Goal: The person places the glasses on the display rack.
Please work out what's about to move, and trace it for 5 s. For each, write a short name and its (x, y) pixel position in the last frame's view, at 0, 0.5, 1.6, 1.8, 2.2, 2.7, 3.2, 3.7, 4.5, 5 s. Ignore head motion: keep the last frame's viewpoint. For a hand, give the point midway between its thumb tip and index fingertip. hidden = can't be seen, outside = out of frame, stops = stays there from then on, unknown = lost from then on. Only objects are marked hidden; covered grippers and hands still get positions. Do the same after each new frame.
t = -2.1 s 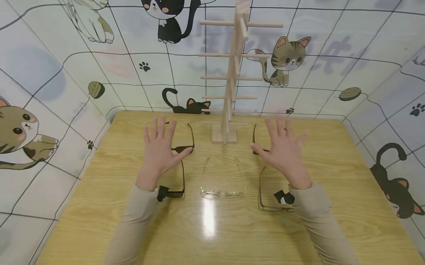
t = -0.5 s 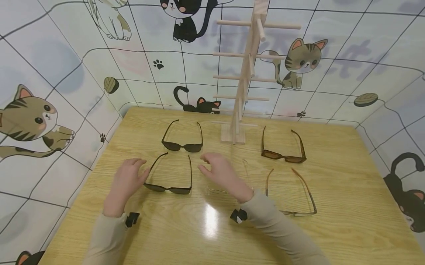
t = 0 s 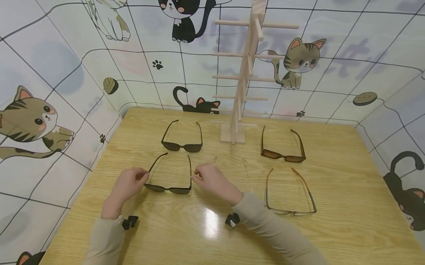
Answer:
black sunglasses: (167, 189) (168, 189) (170, 188) (174, 185) (187, 180) (204, 174) (215, 171) (225, 168) (233, 154) (234, 144)
left hand: (151, 175) (151, 177) (152, 177) (156, 175) (168, 171) (183, 165) (195, 162) (205, 157) (214, 144) (216, 134)
right hand: (196, 177) (194, 186) (197, 182) (201, 178) (213, 172) (229, 167) (241, 166) (250, 163) (257, 149) (257, 138)

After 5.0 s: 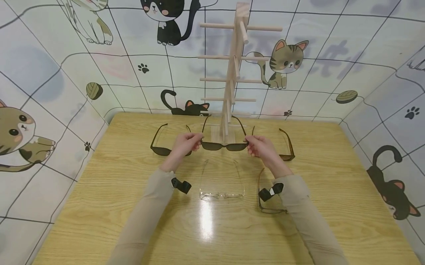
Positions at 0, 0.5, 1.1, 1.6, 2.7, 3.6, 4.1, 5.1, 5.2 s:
left hand: (206, 137) (206, 132) (206, 132) (207, 132) (204, 132) (186, 134) (169, 137) (149, 143) (149, 143)
right hand: (247, 139) (246, 135) (245, 135) (246, 136) (250, 134) (237, 141) (220, 146) (198, 149) (197, 148)

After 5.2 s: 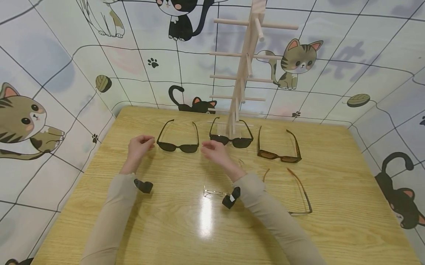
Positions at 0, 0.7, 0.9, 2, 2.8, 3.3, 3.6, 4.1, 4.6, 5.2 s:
black sunglasses: (178, 146) (178, 146) (178, 146) (171, 148) (183, 151) (196, 153) (205, 153) (219, 150) (230, 146) (236, 134)
left hand: (156, 139) (159, 138) (158, 138) (150, 141) (160, 140) (174, 140) (183, 139) (197, 136) (208, 131) (214, 122)
right hand: (204, 146) (201, 145) (200, 145) (197, 145) (211, 150) (226, 153) (235, 154) (249, 153) (259, 148) (264, 135)

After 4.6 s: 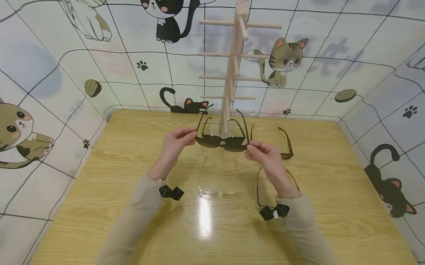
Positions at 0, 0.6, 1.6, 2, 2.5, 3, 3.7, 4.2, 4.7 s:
black sunglasses: (221, 145) (227, 133) (226, 129) stops
left hand: (199, 132) (204, 122) (206, 117) (206, 119) (205, 119) (203, 121) (198, 134) (196, 148) (197, 165)
right hand: (250, 146) (254, 133) (252, 127) (252, 127) (253, 128) (253, 133) (249, 153) (248, 169) (248, 180)

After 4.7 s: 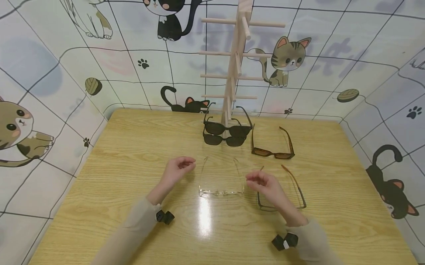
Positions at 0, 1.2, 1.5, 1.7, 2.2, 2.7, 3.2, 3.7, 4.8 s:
clear glasses with thin gold frame: (221, 192) (221, 192) (221, 193) (220, 193) (221, 193) (220, 190) (222, 189) (224, 185) (229, 148)
left hand: (198, 164) (203, 182) (203, 183) (203, 184) (203, 184) (201, 184) (201, 183) (202, 178) (205, 143)
right hand: (250, 180) (245, 187) (244, 187) (242, 187) (245, 185) (246, 184) (247, 183) (252, 178) (260, 142)

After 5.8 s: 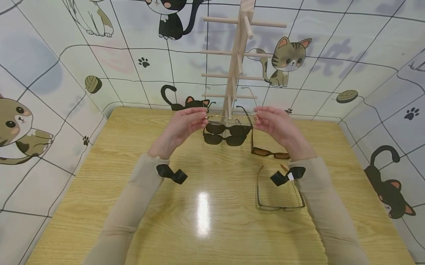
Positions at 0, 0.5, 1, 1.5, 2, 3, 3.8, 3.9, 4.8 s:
left hand: (208, 113) (210, 108) (209, 108) (209, 110) (207, 111) (214, 139) (234, 161) (236, 163) (256, 186)
right hand: (257, 111) (255, 108) (255, 109) (254, 111) (255, 113) (266, 136) (283, 154) (286, 156) (305, 182)

